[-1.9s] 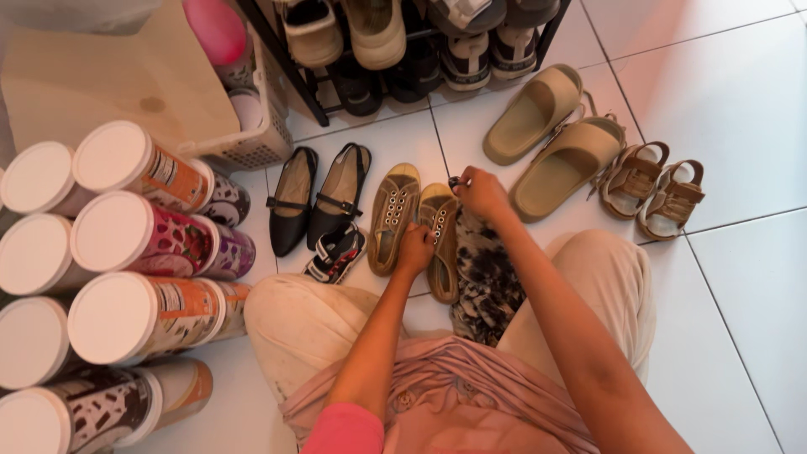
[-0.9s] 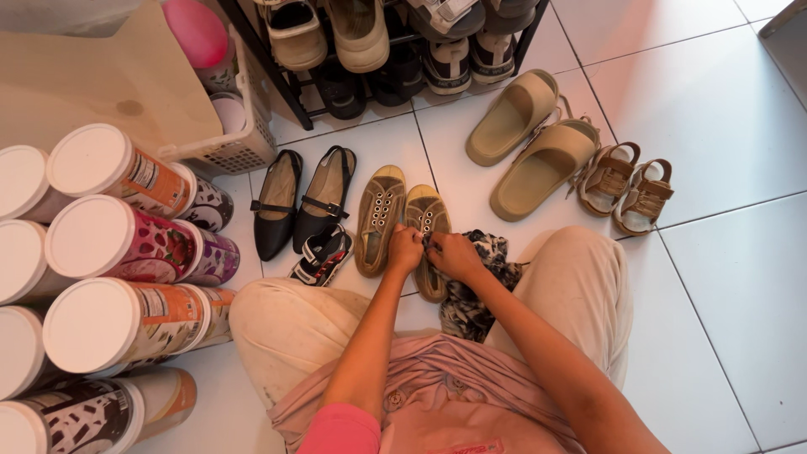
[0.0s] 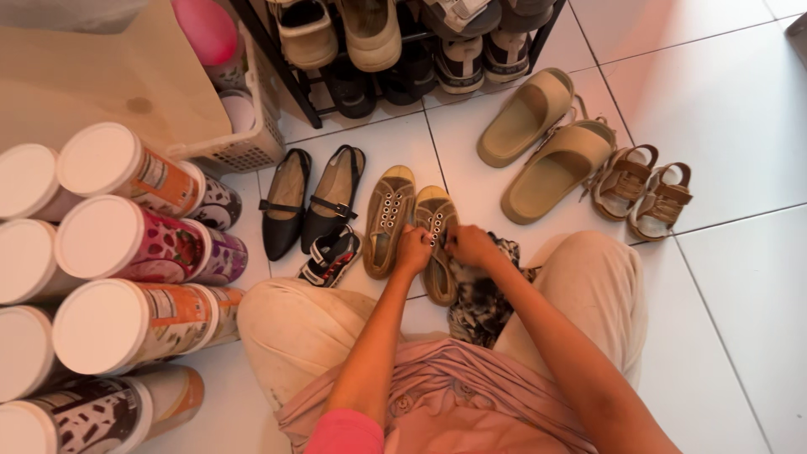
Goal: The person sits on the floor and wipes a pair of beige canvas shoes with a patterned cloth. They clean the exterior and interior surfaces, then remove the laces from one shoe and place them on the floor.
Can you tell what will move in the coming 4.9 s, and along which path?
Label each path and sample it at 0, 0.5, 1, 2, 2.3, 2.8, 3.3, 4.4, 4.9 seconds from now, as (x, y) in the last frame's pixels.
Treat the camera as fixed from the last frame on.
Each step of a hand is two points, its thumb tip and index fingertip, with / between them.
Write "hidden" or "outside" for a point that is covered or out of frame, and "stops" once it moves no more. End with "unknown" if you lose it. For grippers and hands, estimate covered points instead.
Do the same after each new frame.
left hand: (431, 234)/(428, 235) (433, 237)/(430, 235) (457, 258)/(459, 228) (447, 264)/(441, 240) (442, 249)/(442, 242) (447, 242)/(445, 243) (434, 185)/(443, 182) (434, 270)/(443, 254) (434, 268)/(438, 260)
right hand: (448, 246)/(453, 241) (465, 263)/(459, 266) (471, 214)/(473, 206) (464, 235)/(474, 223) (465, 233)/(475, 223) (466, 237)/(472, 227) (460, 247)/(466, 231) (471, 218)/(469, 212) (447, 219)/(444, 203)

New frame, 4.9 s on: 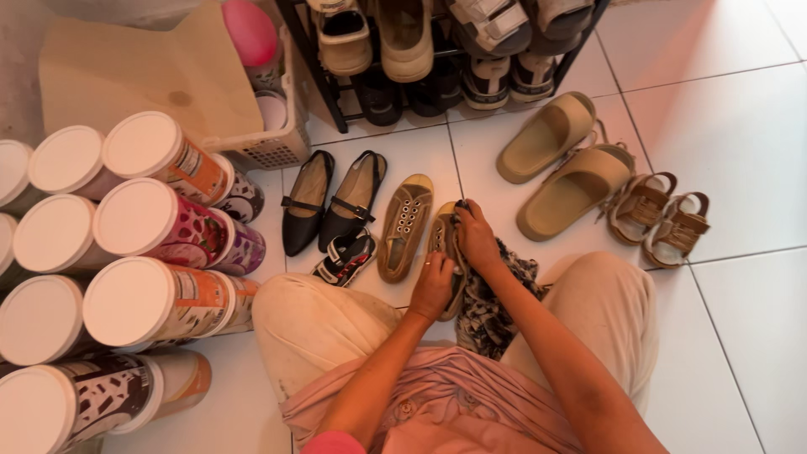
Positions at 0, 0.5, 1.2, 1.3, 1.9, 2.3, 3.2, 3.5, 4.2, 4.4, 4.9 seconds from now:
left hand: (445, 273)/(449, 265) (443, 270)/(446, 257) (437, 266)/(429, 248) (435, 262)/(428, 251) (431, 259)/(426, 254) (444, 268)/(438, 261) (466, 298)/(450, 272) (464, 303)/(448, 271) (464, 313)/(445, 269) (461, 321)/(438, 256) (462, 294)/(426, 249)
right hand: (461, 226)/(459, 210) (456, 245)/(448, 241) (472, 205)/(472, 195) (454, 220)/(456, 204) (445, 275)/(448, 274) (481, 225)/(481, 221) (443, 264)/(446, 259) (445, 248)/(444, 238) (449, 242)/(450, 235) (450, 247)/(450, 239) (447, 257)/(450, 254)

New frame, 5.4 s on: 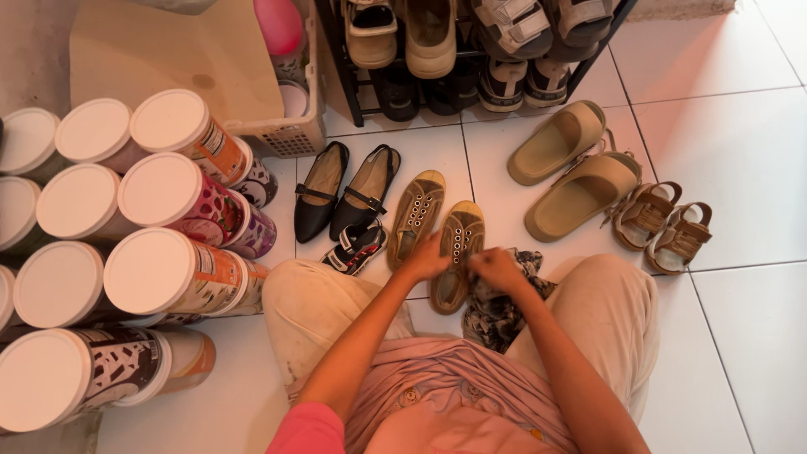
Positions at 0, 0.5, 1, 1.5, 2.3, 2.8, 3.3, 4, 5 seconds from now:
beige canvas shoe: (456, 256) (456, 257) (448, 228) (444, 244) (437, 251) (442, 250) stops
left hand: (451, 258)/(441, 227) (463, 232)/(465, 232) (450, 219)/(445, 210) (446, 241)/(442, 239) (432, 239)/(427, 244) (440, 244)/(430, 241) stops
right hand: (470, 258)/(473, 264) (522, 230)/(521, 240) (540, 226)/(538, 232) (513, 232)/(514, 240) (480, 244)/(473, 227) (475, 235)/(477, 222) (433, 273)/(438, 261) (496, 225)/(504, 217) (476, 258)/(475, 258)

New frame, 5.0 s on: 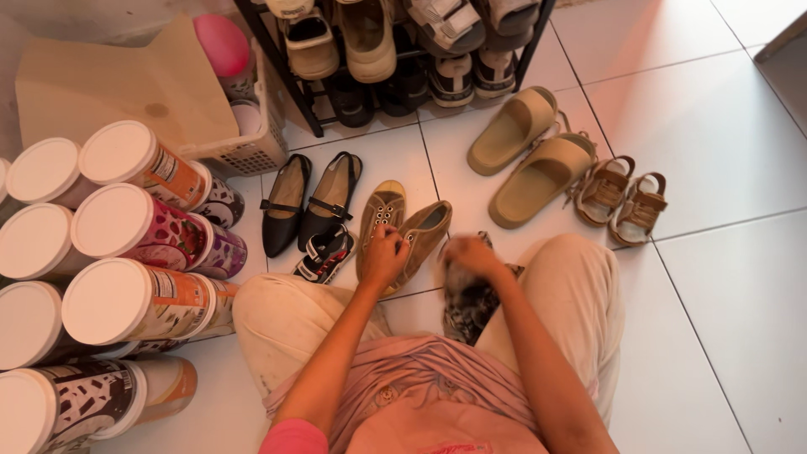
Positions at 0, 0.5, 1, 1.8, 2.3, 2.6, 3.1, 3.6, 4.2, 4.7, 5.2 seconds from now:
beige canvas shoe: (415, 243) (440, 277) (429, 286) (427, 289) stops
left hand: (407, 242)/(402, 246) (449, 276)/(447, 276) (423, 245)/(427, 220) (425, 237)/(425, 238) (425, 236)/(422, 236) (423, 236)/(419, 232) (425, 238)/(422, 238) (421, 257)/(424, 248) (415, 253)/(413, 252) (408, 254)/(409, 251) (416, 249)/(414, 249)
right hand: (449, 252)/(448, 253) (454, 240)/(472, 228) (441, 254)/(450, 231) (436, 243)/(443, 233) (435, 240)/(438, 238) (433, 239)/(440, 230) (431, 242)/(440, 239) (435, 236)/(442, 228) (438, 246)/(438, 233) (438, 252)/(425, 237) (428, 246)/(428, 235)

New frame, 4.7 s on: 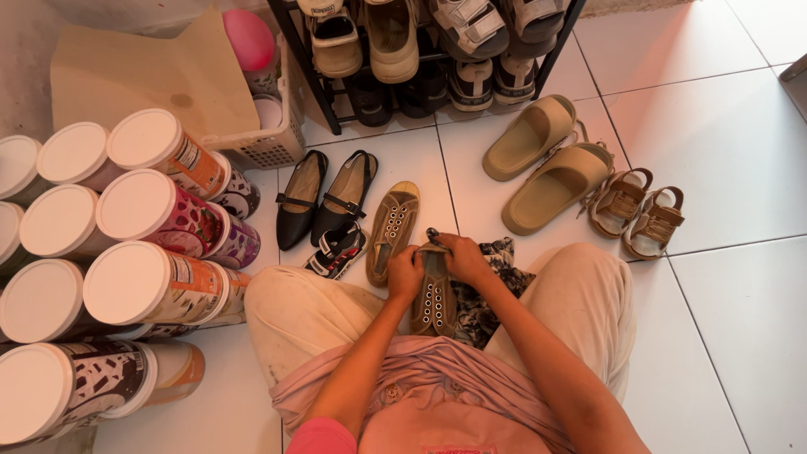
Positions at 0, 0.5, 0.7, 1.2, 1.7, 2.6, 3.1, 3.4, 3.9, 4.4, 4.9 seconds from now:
right hand: (448, 253)/(436, 237) (439, 246)/(439, 235) (442, 242)/(451, 241) (444, 252)/(448, 243) (433, 239)/(444, 231) (462, 227)/(464, 232) (439, 245)/(450, 234) (445, 249)/(454, 241) (434, 235)/(440, 235) (441, 236)/(444, 232) (454, 248)/(466, 254)

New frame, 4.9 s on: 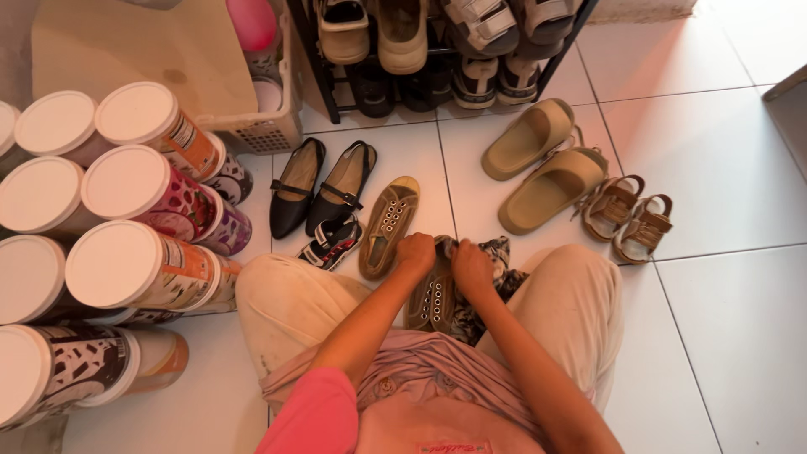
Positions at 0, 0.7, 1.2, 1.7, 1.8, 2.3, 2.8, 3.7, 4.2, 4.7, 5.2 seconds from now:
beige canvas shoe: (432, 293) (419, 235) (450, 248) (446, 249) (446, 249) (463, 231) (459, 219) stops
beige canvas shoe: (388, 227) (388, 227) (388, 227) (390, 236) (389, 236) (394, 240) (401, 259) (391, 242) stops
black and beige patterned cloth: (484, 286) (484, 295) (479, 297) (483, 292) (470, 304) (483, 299) (475, 290) (470, 285) (465, 281) (458, 275) (460, 284)
left hand: (425, 247)/(424, 247) (382, 213)/(373, 221) (441, 274)/(435, 288) (413, 264)/(384, 222) (411, 266)/(384, 225) (408, 275)/(389, 229) (401, 281)/(395, 251) (404, 249)/(392, 226) (406, 257)/(398, 238) (407, 260)/(402, 239) (402, 250)/(398, 237)
right hand: (452, 247)/(462, 254) (536, 222)/(538, 232) (489, 237)/(497, 242) (503, 231)/(501, 239) (454, 258)/(460, 262) (466, 253)/(470, 251) (433, 204)/(439, 208) (401, 230)/(399, 218) (414, 204)/(417, 201) (428, 187)/(434, 189) (398, 233)/(404, 232)

